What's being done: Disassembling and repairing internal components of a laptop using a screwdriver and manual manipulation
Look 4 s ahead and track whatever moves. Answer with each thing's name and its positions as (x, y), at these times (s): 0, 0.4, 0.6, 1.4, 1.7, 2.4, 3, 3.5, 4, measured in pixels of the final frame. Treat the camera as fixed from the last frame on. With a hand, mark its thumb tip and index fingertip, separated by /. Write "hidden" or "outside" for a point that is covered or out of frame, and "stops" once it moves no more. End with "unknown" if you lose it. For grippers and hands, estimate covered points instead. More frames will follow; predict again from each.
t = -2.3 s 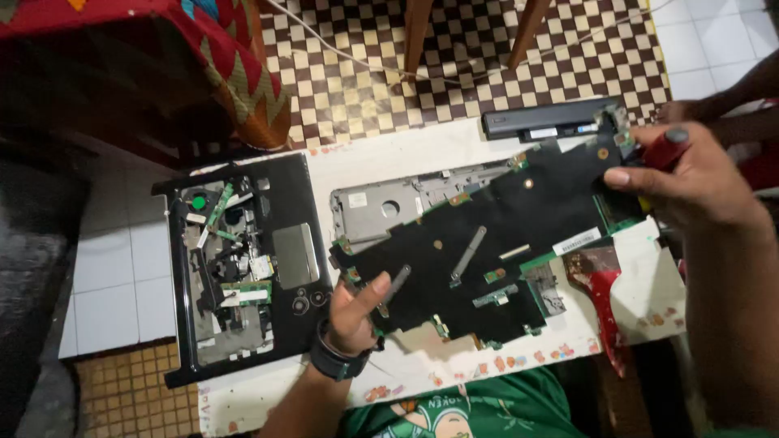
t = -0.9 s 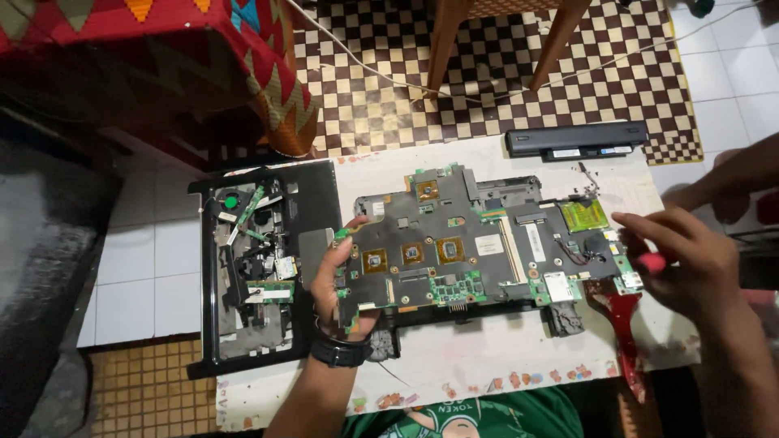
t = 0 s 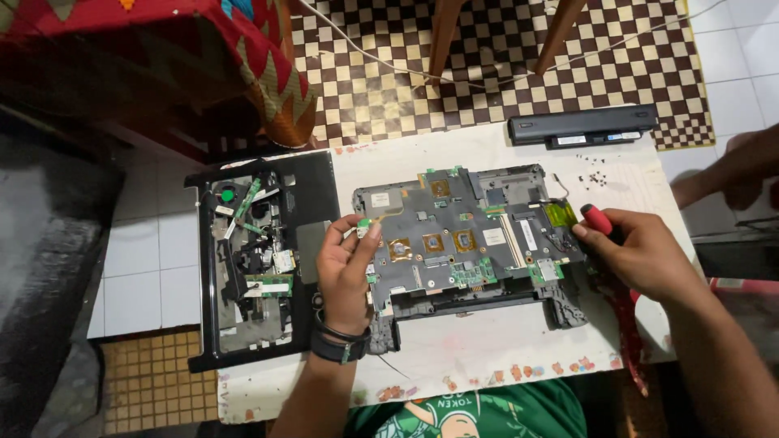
red-handled screwdriver: (595, 219) (587, 227) (584, 229) (573, 237) (577, 234) (576, 236) (589, 240) (582, 250) (579, 255)
left hand: (375, 232)/(364, 221) (383, 236)/(367, 216) (384, 236)/(365, 217) (396, 242)/(364, 224) (393, 241)/(368, 226) (388, 240)/(357, 222) (240, 203)/(215, 200) (234, 234)/(221, 236) (240, 233)/(227, 228)
right hand: (576, 230)/(583, 244) (573, 239)/(584, 247) (571, 239)/(583, 248) (575, 253)/(584, 253) (578, 248)/(586, 248) (574, 250)/(584, 253) (583, 253)/(590, 258) (578, 265)/(573, 255) (571, 267)/(574, 263)

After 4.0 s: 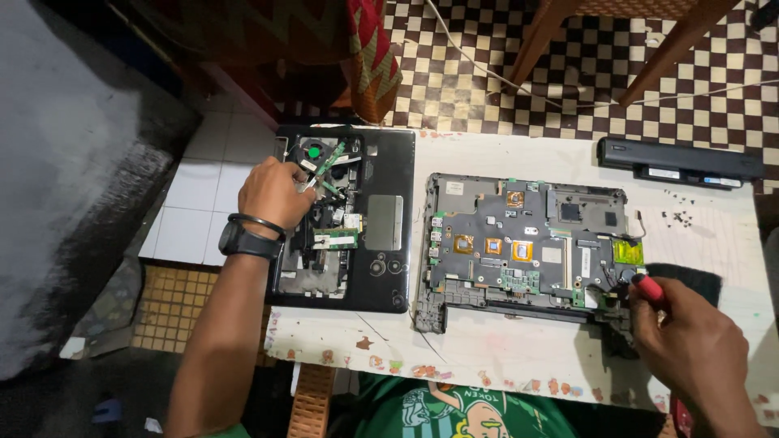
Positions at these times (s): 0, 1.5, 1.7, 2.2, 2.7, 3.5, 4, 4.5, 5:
red-handled screwdriver: (649, 288) (645, 294) (643, 293) (641, 293) (643, 284) (600, 300) (602, 292) (592, 316) (560, 298)
heatsink with heat pipe: (304, 226) (305, 233) (304, 232) (292, 234) (493, 233) (524, 246) (537, 226) (531, 253) (518, 249)
left hand: (315, 190)/(304, 182) (303, 198)/(290, 192) (300, 197)/(286, 191) (288, 194)/(272, 188) (458, 239)/(472, 221) (461, 199)/(449, 169) (464, 211)/(457, 183) (506, 318)/(515, 311) (521, 377)/(534, 346)
right hand: (638, 298)/(639, 295) (638, 307)/(634, 298) (632, 303)/(635, 299) (630, 300)/(635, 297) (608, 288)/(610, 267) (568, 313)/(574, 327) (568, 305)/(569, 301) (561, 317)/(546, 313) (530, 307)/(531, 321)

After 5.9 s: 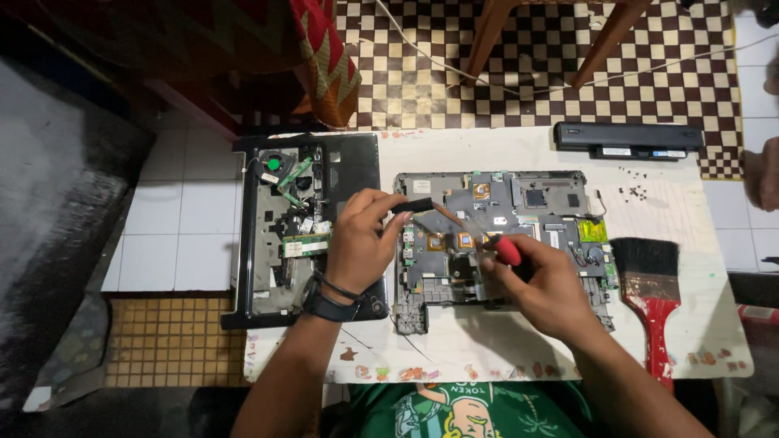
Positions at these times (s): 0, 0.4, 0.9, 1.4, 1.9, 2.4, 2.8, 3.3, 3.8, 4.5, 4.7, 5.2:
red-handled screwdriver: (506, 251) (521, 270) (487, 267) (537, 229) (516, 224) (509, 225) (507, 227) (506, 230) stops
heatsink with heat pipe: (460, 224) (465, 240) (456, 242) stops
left hand: (406, 213)/(406, 199) (408, 213)/(413, 202) (404, 208)/(405, 187) (402, 201)/(405, 182) (407, 210)/(393, 177) (410, 213)/(397, 183) (409, 209)/(403, 185) (425, 215)/(407, 188) (432, 229)/(417, 200) (441, 242)/(435, 222) stops
right hand: (490, 269)/(489, 258) (526, 259)/(514, 252) (500, 255)/(493, 246) (517, 225)/(521, 205) (508, 238)/(507, 221) (506, 244)/(508, 233) (503, 246)/(507, 234) stops

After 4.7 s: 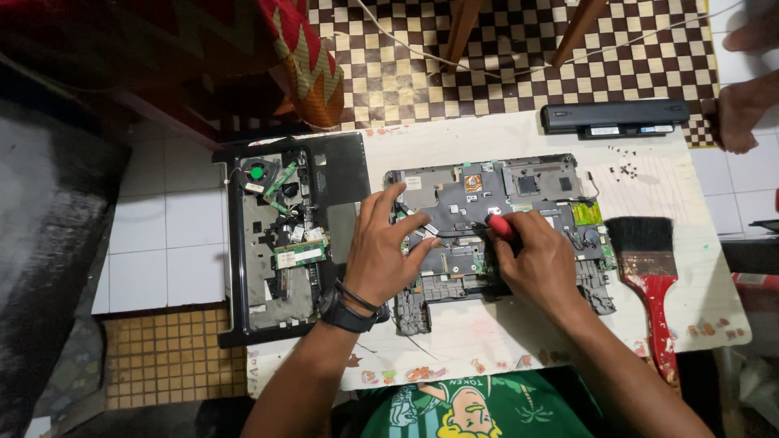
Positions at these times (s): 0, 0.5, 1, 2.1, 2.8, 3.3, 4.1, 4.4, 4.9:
red-handled screwdriver: (499, 225) (500, 225) (499, 225) (703, 218) (716, 184) (687, 184) (691, 188) (696, 200) (634, 260)
left hand: (435, 240)/(427, 220) (435, 241)/(427, 222) (435, 241)/(427, 221) (428, 229)/(417, 207) (416, 216)/(406, 199) (418, 217)/(406, 200) (418, 217)/(406, 200) (416, 217)/(405, 200) (495, 279)/(487, 254)
right hand: (499, 243)/(500, 227) (499, 242)/(501, 228) (500, 243)/(500, 228) (682, 212)/(680, 213) (712, 173)/(709, 186) (675, 180)/(677, 181) (679, 184)/(683, 184) (683, 194)/(689, 186) (630, 264)/(611, 245)

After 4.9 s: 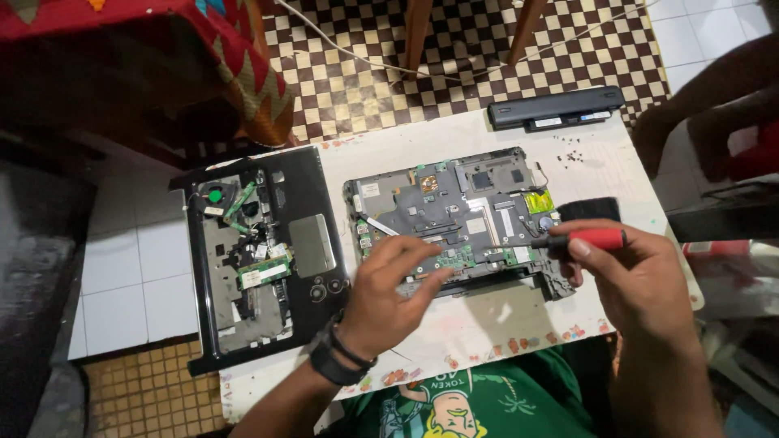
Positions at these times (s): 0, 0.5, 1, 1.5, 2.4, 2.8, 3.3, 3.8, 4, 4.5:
red-handled screwdriver: (577, 241) (545, 248) (522, 314) (515, 332) (515, 331) (558, 269) (532, 227) (518, 223) stops
left hand: (450, 274)/(441, 250) (461, 267)/(461, 263) (408, 252)/(414, 239) (415, 264)/(430, 260) (428, 268)/(436, 261) (410, 238)/(411, 222) (446, 270)/(439, 239) (454, 282)/(438, 237) stops
right hand: (572, 244)/(556, 229) (541, 253)/(528, 241) (515, 324)/(514, 291) (503, 338)/(508, 307) (501, 335)/(506, 307) (548, 272)/(548, 244) (526, 227)/(529, 218) (501, 223)/(508, 221) (499, 224)/(507, 224) (495, 225)/(504, 221)

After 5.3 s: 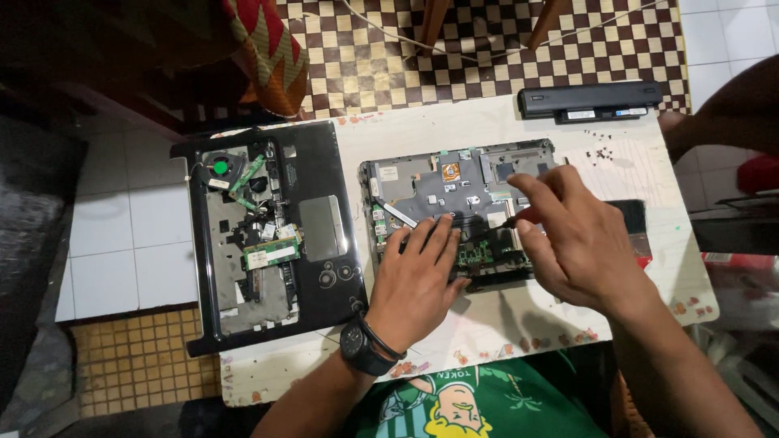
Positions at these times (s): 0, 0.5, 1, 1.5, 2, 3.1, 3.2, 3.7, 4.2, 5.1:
right hand: (522, 222)/(513, 181) (509, 221)/(502, 188) (512, 225)/(516, 203) (513, 229)/(495, 188) (523, 226)/(498, 189) (502, 228)/(499, 201) (504, 234)/(507, 211) (520, 230)/(506, 214) (511, 234)/(505, 220) (505, 238)/(513, 223)

